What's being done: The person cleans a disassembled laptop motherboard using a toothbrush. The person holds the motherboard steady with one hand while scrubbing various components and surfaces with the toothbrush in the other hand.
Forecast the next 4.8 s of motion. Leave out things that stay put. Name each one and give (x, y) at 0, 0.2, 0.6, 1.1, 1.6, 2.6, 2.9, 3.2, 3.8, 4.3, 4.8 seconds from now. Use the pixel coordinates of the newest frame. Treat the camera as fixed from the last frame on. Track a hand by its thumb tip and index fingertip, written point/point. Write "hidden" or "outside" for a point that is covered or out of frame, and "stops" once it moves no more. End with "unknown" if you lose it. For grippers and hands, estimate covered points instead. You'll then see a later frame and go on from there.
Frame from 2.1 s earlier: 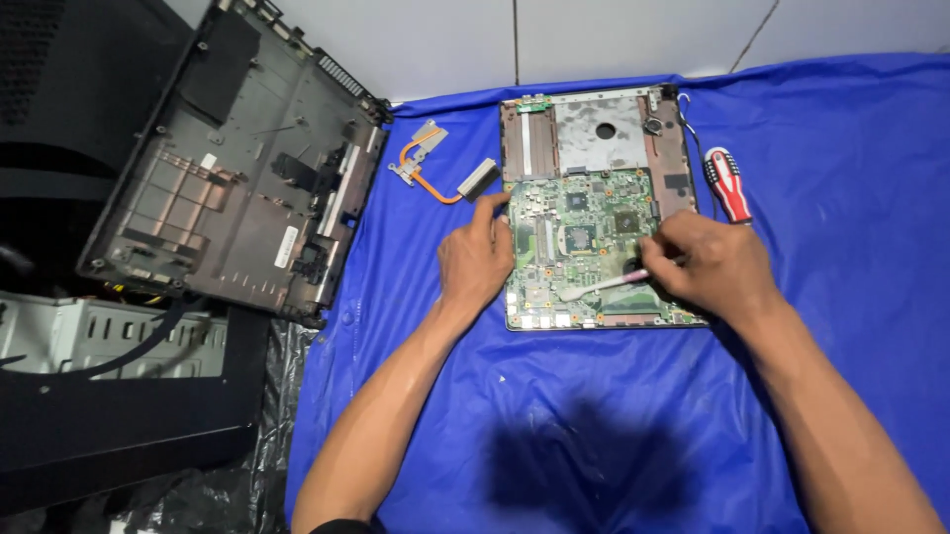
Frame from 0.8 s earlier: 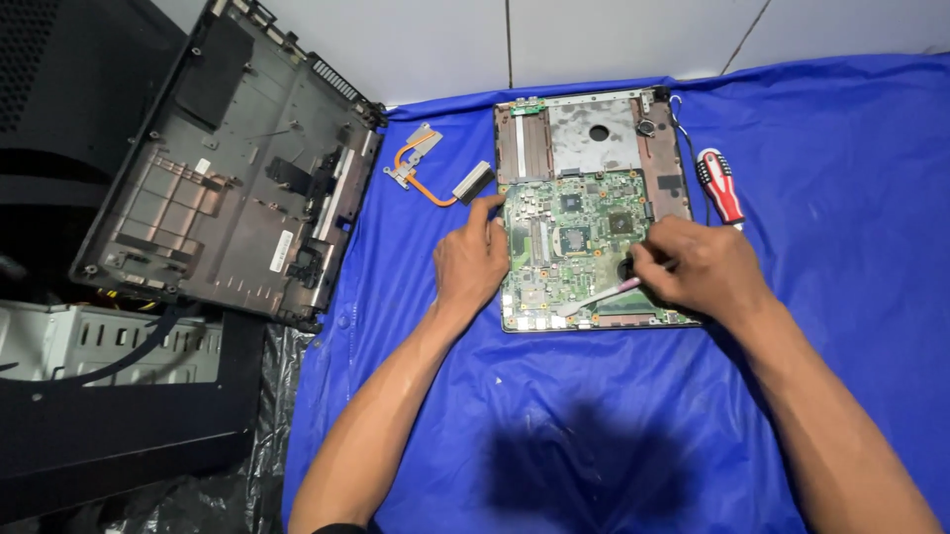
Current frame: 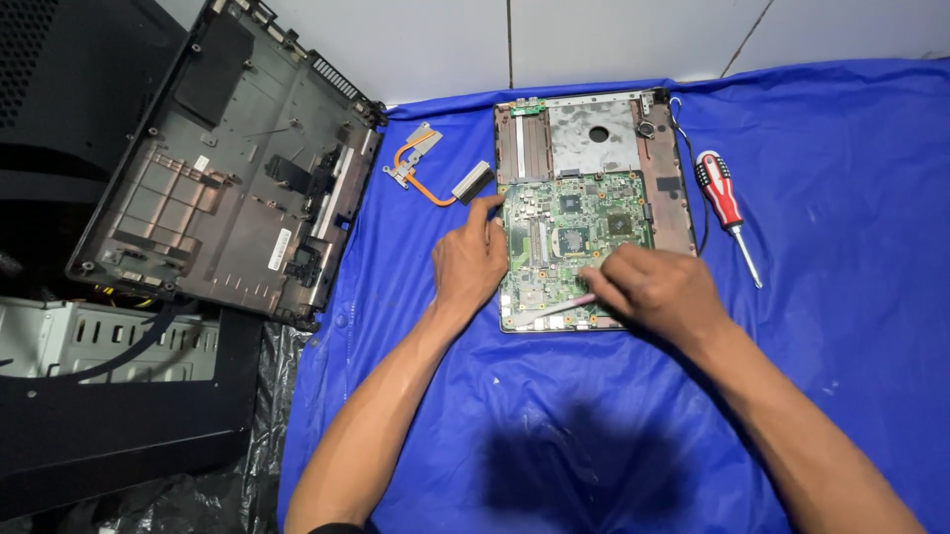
white and pink toothbrush: (568, 304) (573, 279) (561, 287) (565, 278) (602, 272) (603, 254) (586, 265) (593, 241) (637, 206) (646, 201) (648, 201)
right hand: (593, 264)/(623, 282) (602, 241)/(630, 266) (586, 257)/(615, 281) (592, 249)/(619, 269) (636, 241)/(662, 257) (627, 232)/(644, 235) (602, 260)/(617, 250) (611, 243)/(630, 236) (660, 212)/(682, 208) (673, 204)/(700, 203) (676, 204)/(702, 205)

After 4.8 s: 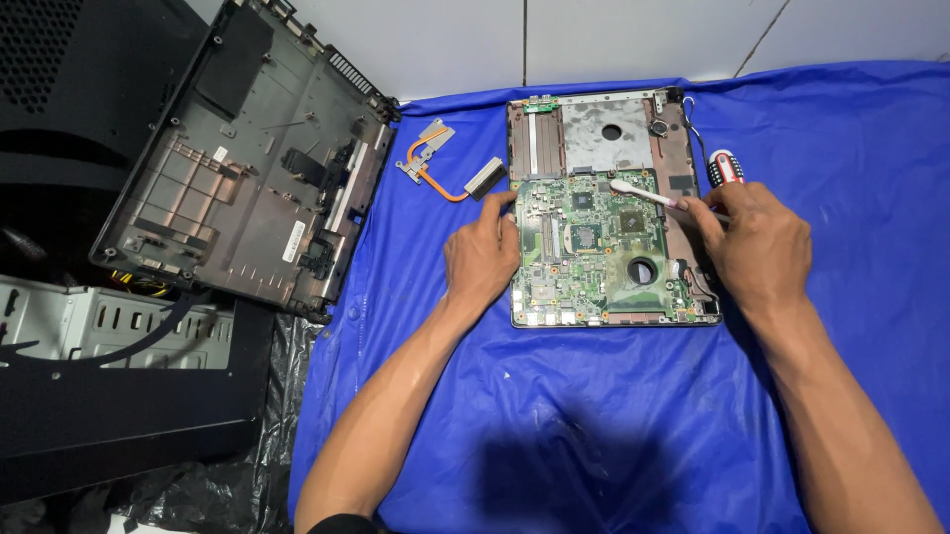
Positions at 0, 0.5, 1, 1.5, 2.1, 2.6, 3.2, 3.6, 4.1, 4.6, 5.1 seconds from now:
white and pink toothbrush: (661, 199) (669, 215) (634, 256) (672, 237) (650, 244) (619, 265) (616, 278) (637, 265) (638, 262) stops
right hand: (689, 202)/(715, 204) (701, 210)/(728, 218) (677, 236)/(692, 252) (720, 215)/(741, 233) (674, 225)/(698, 238) (633, 253)/(666, 253) (653, 243)/(679, 269) (686, 232)/(696, 258) (680, 231)/(699, 251) (687, 227)/(703, 256) (685, 222)/(711, 256)

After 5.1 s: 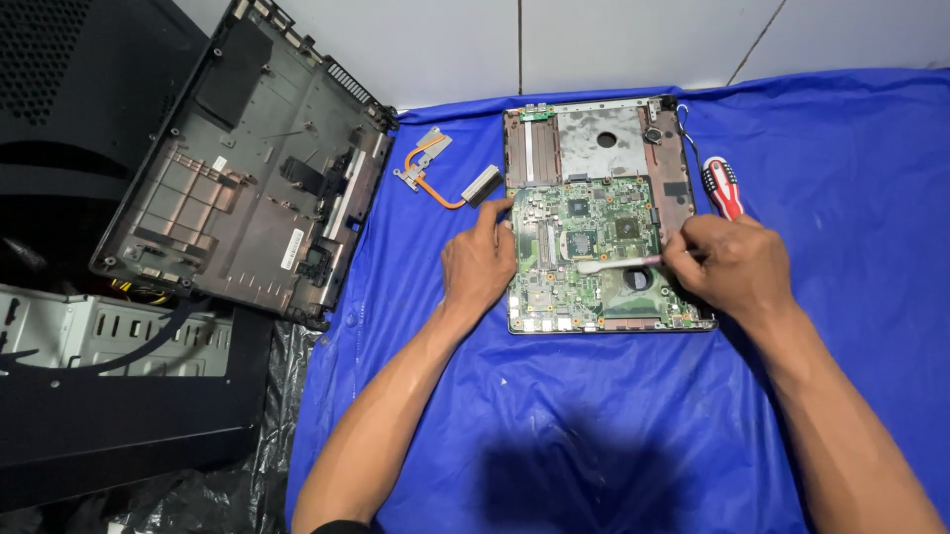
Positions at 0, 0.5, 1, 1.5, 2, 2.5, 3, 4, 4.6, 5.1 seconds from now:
white and pink toothbrush: (634, 263) (651, 238) (626, 249) (623, 229) (616, 219) (582, 243) (552, 260) (361, 530) (407, 470) (443, 358)
left hand: (499, 227)/(508, 205) (501, 227)/(508, 205) (500, 227)/(509, 204) (505, 229)/(512, 207) (502, 228)/(511, 207) (507, 228)/(512, 206) (503, 229)/(509, 206) (504, 203)/(510, 190) (509, 198)/(502, 213) (501, 195)/(494, 204)
right hand: (679, 229)/(706, 262) (691, 211)/(719, 243) (650, 236)/(679, 247) (641, 231)/(668, 227) (639, 243)/(634, 226) (590, 281)/(596, 267) (557, 319)/(555, 291) (394, 526)/(367, 516) (410, 461)/(393, 452) (469, 359)/(438, 336)

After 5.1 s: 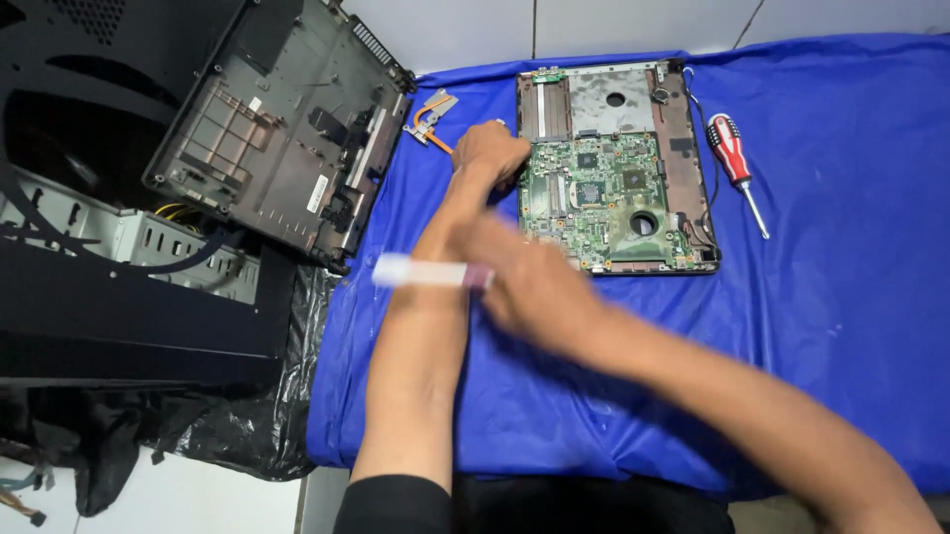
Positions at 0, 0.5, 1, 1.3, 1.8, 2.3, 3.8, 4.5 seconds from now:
white and pink toothbrush: (460, 274) (627, 147) (634, 152) (666, 145) (684, 137) (707, 138) (672, 187) (664, 191)
right hand: (484, 276)/(456, 255) (661, 159)/(643, 145) (666, 163)/(648, 154) (704, 159)/(680, 145) (726, 148)/(706, 136) (740, 147)/(729, 134) (709, 175)/(713, 175) (697, 180)/(701, 180)

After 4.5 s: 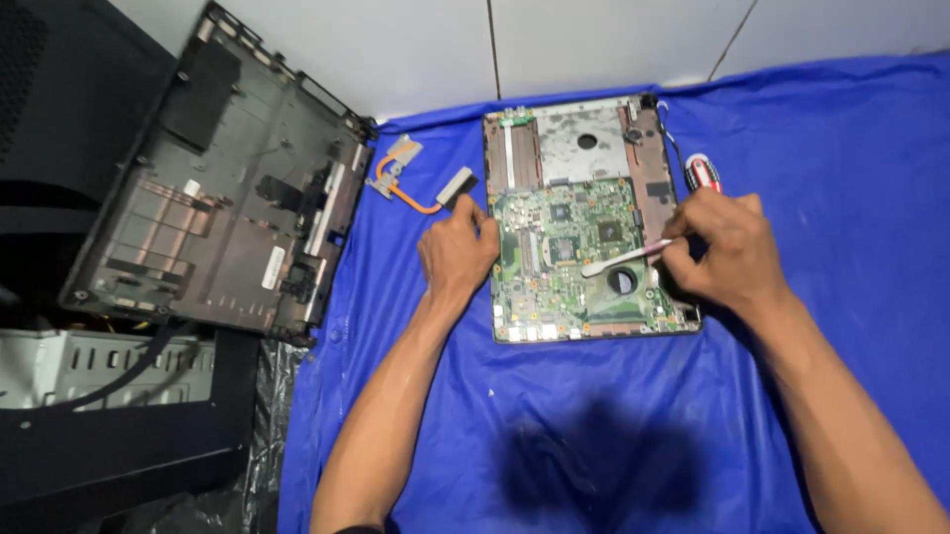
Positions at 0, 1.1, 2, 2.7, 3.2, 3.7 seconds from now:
white and pink toothbrush: (638, 252) (604, 282) (575, 301) (557, 301) (548, 294) (562, 259)
right hand: (672, 240)/(676, 242) (629, 272)/(632, 276) (597, 292)/(614, 294) (568, 303)/(584, 305) (581, 299)/(592, 302) (593, 270)/(596, 277)

